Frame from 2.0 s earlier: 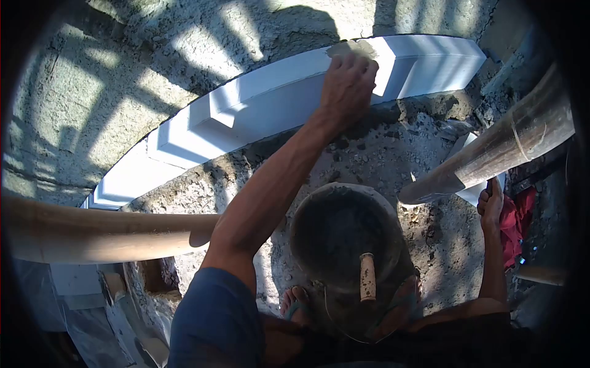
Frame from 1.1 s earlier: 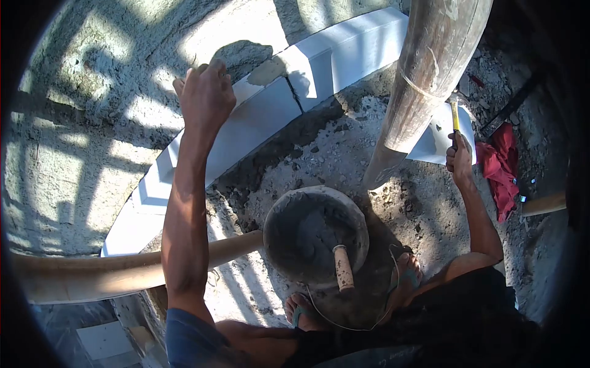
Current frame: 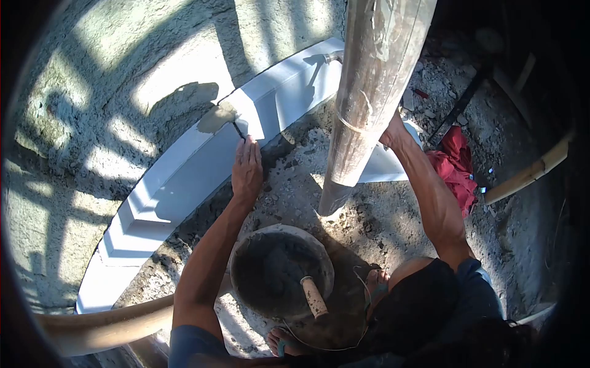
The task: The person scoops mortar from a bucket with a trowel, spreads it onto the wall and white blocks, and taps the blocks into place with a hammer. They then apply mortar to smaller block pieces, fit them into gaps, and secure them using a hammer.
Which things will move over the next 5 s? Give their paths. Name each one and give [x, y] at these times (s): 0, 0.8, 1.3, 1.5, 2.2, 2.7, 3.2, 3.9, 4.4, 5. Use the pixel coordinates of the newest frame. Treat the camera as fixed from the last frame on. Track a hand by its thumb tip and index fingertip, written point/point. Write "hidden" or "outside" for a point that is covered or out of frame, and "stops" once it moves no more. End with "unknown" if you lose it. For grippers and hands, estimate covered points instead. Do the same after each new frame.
yellow-handled claw hammer: [337, 57] [396, 123] [404, 128] [412, 127] [417, 137] [415, 137] [412, 141] hidden hidden [348, 105]
left hand: [255, 162]/[254, 140] [285, 109]/[287, 87] [280, 79]/[277, 71] [285, 86]/[284, 68] [278, 89]/[282, 71] [277, 90]/[285, 71] [247, 81]/[244, 65] [159, 111]/[159, 110] outside [261, 91]/[266, 53]
right hand: [369, 90]/[358, 92] [394, 135]/[388, 136] [401, 138]/[397, 141] [410, 138]/[407, 142] [414, 148]/[410, 153] [412, 149]/[409, 153] [411, 154]/[413, 159] [424, 174]/[429, 181] [498, 193]/[495, 207] [358, 108]/[352, 109]

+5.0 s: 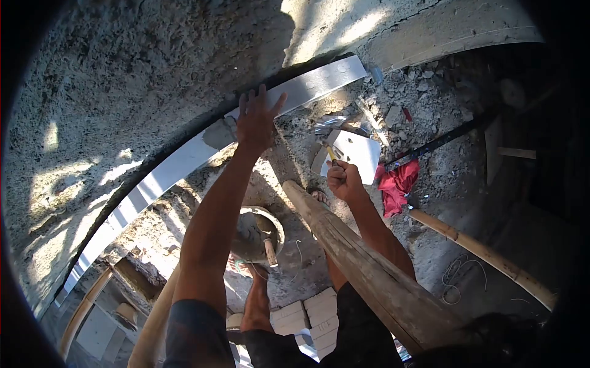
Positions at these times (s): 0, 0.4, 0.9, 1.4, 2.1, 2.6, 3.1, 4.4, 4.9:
yellow-handled claw hammer: [332, 154] [340, 119] [346, 126] [338, 139] [344, 96] [358, 136] hidden [271, 200] [261, 145]
left hand: [267, 122]/[283, 89] [259, 115]/[283, 94] [257, 114]/[281, 92] [255, 114]/[280, 93] [256, 114]/[280, 93] [258, 118]/[278, 93] [263, 102]/[266, 97] [265, 96]/[258, 94] [260, 102]/[268, 99]
right hand: [338, 160]/[333, 159] [324, 114]/[324, 117] [336, 119]/[336, 121] [337, 148]/[332, 151] [342, 119]/[342, 114] [355, 158]/[349, 158] [347, 238]/[341, 240] [271, 228]/[275, 224] [254, 171]/[256, 174]

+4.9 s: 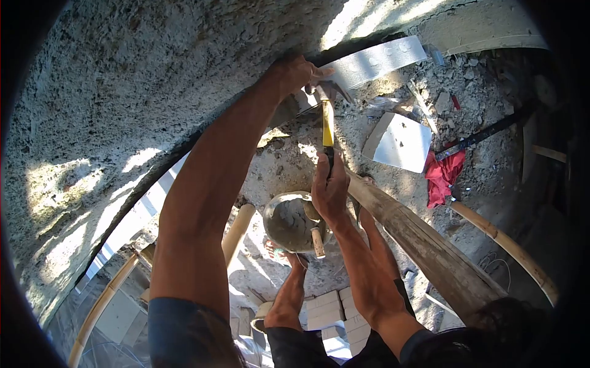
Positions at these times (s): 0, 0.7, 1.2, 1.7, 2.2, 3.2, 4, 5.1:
yellow-handled claw hammer: [328, 124] [324, 215] [337, 224] [332, 229] [412, 211] [423, 131] [416, 197] hidden
left hand: [321, 76]/[329, 73] [290, 79]/[311, 52] [274, 291]/[258, 275] [289, 298]/[267, 283] [360, 83]/[376, 54] [348, 81]/[365, 54] [352, 146]/[347, 115] [314, 267]/[304, 259]
right hand: [321, 154]/[321, 158] [330, 238]/[322, 239] [343, 246]/[338, 248] [340, 250]/[337, 253] [418, 221]/[409, 224] [423, 137]/[417, 141] [400, 199]/[394, 200] [363, 195]/[367, 188]

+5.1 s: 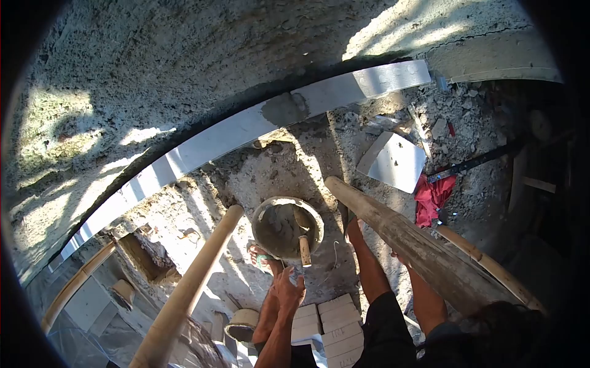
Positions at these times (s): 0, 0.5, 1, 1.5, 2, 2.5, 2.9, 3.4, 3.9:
yellow-handled claw hammer: hidden hidden [379, 260] [334, 160] [332, 146] [381, 132] [379, 112] [376, 126] [389, 87]
left hand: [300, 275]/[290, 266] [299, 264]/[290, 253] [318, 111]/[334, 79] [307, 110]/[329, 86] [311, 105]/[328, 83] stops
right hand: [353, 209]/[357, 203] [353, 205]/[350, 204] [383, 271]/[378, 276] [325, 170]/[325, 176] [323, 153]/[325, 160] [368, 125]/[366, 128] [372, 106]/[367, 107] [364, 129]/[358, 130] [377, 104]/[380, 109]

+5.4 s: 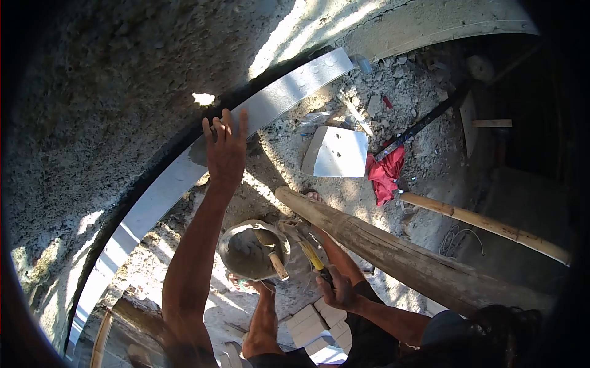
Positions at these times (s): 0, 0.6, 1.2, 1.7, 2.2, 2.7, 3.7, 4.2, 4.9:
yellow-handled claw hammer: [313, 256] [325, 261] [335, 248] [341, 231] [345, 218] stops
wooden-handled trowel: [271, 251] [271, 251] [271, 251] [271, 251] [271, 251] [271, 251] [270, 243] [279, 257] [317, 306]
black mortar bucket: [254, 250] [254, 250] [254, 250] [254, 250] [254, 250] [254, 250] [256, 246] [261, 240] [255, 245]
left hand: [233, 136]/[243, 106] [237, 280]/[216, 268] [257, 300]/[241, 293] [265, 296]/[251, 289] [270, 297]/[257, 290] [271, 292]/[260, 285] [266, 280]/[260, 276] [264, 275]/[252, 268] [249, 276]/[243, 268]
right hand: [318, 278]/[320, 270] [333, 281]/[333, 276] [347, 263]/[340, 274] [361, 229]/[356, 234] [357, 250]/[356, 251] [356, 294]/[358, 284] [267, 264]/[273, 248] [296, 272]/[296, 258] [334, 324]/[337, 322]

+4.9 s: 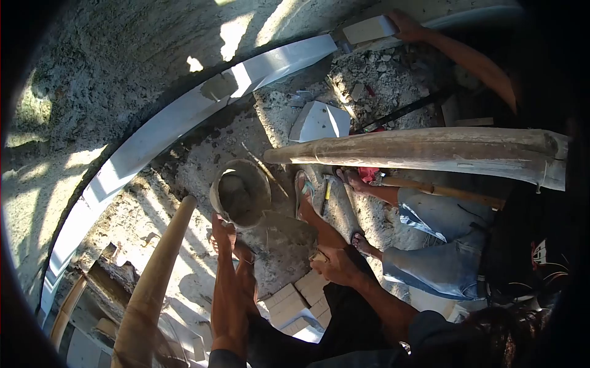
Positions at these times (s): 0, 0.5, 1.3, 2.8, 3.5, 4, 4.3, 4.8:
wooden-handled trowel: [297, 236] [300, 221] [279, 196] [337, 189] [353, 107] [333, 58] stops
black mortar bucket: [241, 193] [241, 189] [234, 183] [225, 194] [249, 198] stops
left hand: [231, 223]/[226, 213] [231, 206]/[221, 199] [222, 200]/[214, 195] [195, 202]/[194, 205] [205, 217]/[199, 212] [199, 223]/[194, 216] [198, 220]/[195, 215] [194, 224]/[194, 219]
right hand: [315, 260]/[318, 261] [320, 243]/[318, 236] [294, 217]/[299, 213] [343, 208]/[345, 204] [353, 122]/[355, 118] [334, 69]/[333, 69] [339, 76]/[341, 69] [341, 68]/[343, 61]

